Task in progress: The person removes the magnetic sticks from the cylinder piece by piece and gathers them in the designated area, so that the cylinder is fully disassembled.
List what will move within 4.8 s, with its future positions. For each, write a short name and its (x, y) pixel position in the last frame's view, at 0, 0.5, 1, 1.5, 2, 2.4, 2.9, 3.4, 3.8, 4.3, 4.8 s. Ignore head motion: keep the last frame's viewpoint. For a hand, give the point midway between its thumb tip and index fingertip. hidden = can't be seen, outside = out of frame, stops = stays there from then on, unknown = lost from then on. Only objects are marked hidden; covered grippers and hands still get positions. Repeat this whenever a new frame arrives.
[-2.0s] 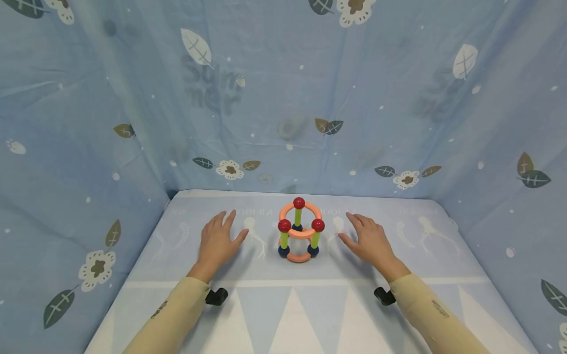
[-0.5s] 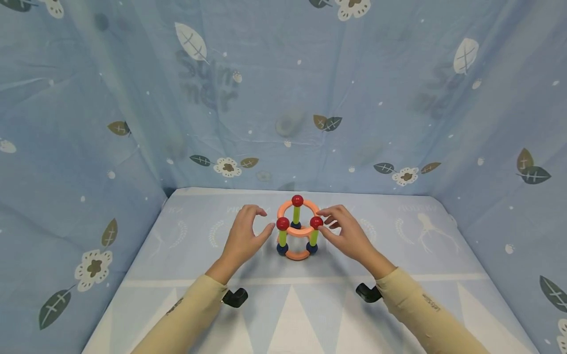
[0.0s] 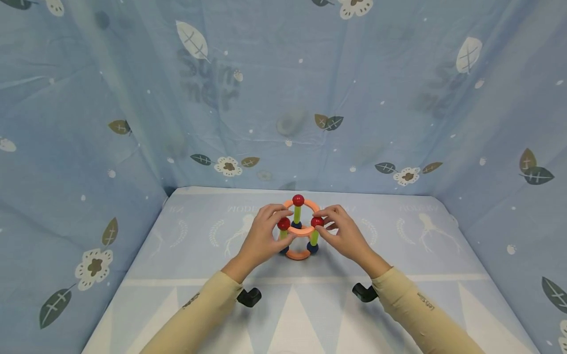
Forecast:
left hand: (292, 225) (304, 232) (306, 234) (304, 238) (302, 237) (301, 238) (301, 237) (300, 233) (294, 224) (276, 223) (274, 236)
right hand: (312, 223) (311, 223) (311, 224) (311, 224) (311, 224) (310, 224) (310, 224) (311, 223) (315, 220) (324, 226) (321, 240)

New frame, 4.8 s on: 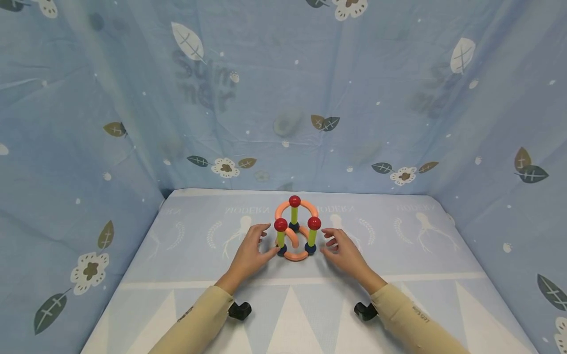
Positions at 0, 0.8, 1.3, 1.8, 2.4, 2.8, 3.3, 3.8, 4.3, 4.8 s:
curved orange magnetic stick: (292, 236) (292, 236) (297, 238) (304, 237) stops
left hand: (272, 237) (277, 249) (280, 252) (285, 257) (289, 260) (288, 258) (279, 249) (271, 230) (284, 227) (297, 233)
right hand: (319, 241) (310, 249) (311, 247) (315, 242) (315, 239) (316, 239) (319, 241) (316, 237) (303, 237) (299, 236)

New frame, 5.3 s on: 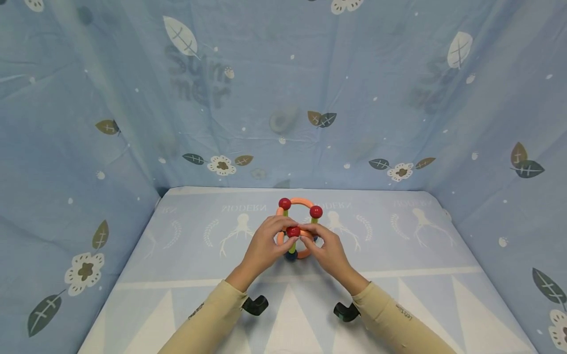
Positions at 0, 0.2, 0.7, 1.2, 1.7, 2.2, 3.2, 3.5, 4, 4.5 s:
curved orange magnetic stick: (306, 234) (306, 234) (308, 234) (321, 235) (340, 234) (352, 233) (355, 233) (355, 232) hidden hidden
left hand: (296, 232) (296, 232) (296, 232) (295, 232) (296, 233) (295, 233) (295, 233) (296, 233) (296, 232) (286, 225)
right hand: (297, 233) (297, 233) (298, 233) (313, 234) (332, 233) (344, 231) (348, 231) (348, 231) (346, 229) (337, 233)

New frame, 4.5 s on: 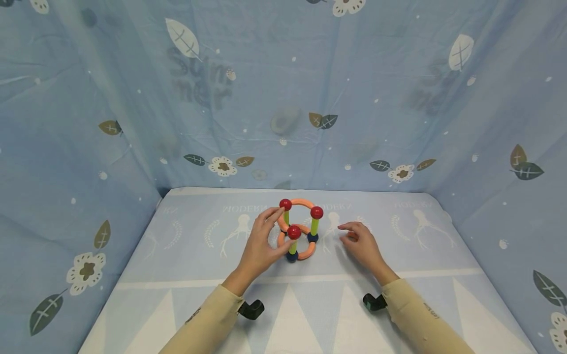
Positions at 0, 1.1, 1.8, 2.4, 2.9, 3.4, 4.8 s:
curved orange magnetic stick: (282, 221) (282, 221) (280, 220) (283, 223) (285, 224) (284, 224) (291, 230)
left hand: (286, 226) (274, 242) (283, 247) (285, 249) (281, 246) (279, 234) (279, 235)
right hand: (338, 234) (316, 245) (309, 246) (309, 243) (311, 242) (304, 252) (304, 255)

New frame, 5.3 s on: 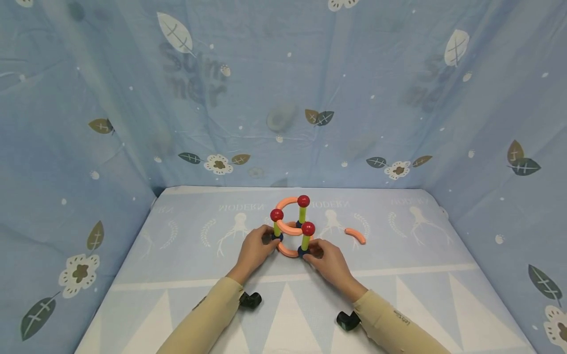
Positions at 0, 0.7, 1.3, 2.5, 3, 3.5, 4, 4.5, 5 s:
left hand: (275, 236) (275, 247) (276, 249) (282, 226) (298, 233) stops
right hand: (303, 252) (309, 245) (309, 244) (317, 218) (311, 219) stops

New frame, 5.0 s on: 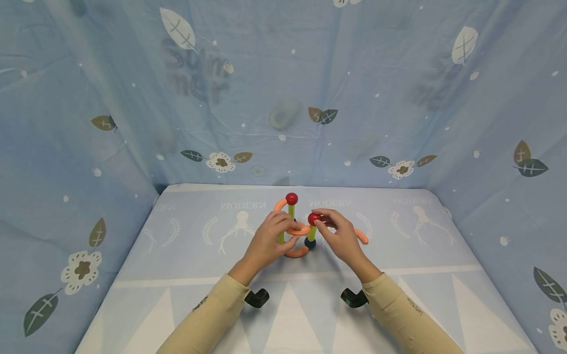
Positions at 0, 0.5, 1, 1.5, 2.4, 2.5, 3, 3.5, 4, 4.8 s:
left hand: (298, 233) (297, 236) (298, 232) (293, 223) (272, 228) (271, 230) (272, 241) (276, 247) (276, 248) (283, 253)
right hand: (311, 217) (311, 218) (312, 217) (314, 217) (317, 230) (316, 231) (315, 239) (311, 243) (310, 243) (311, 233)

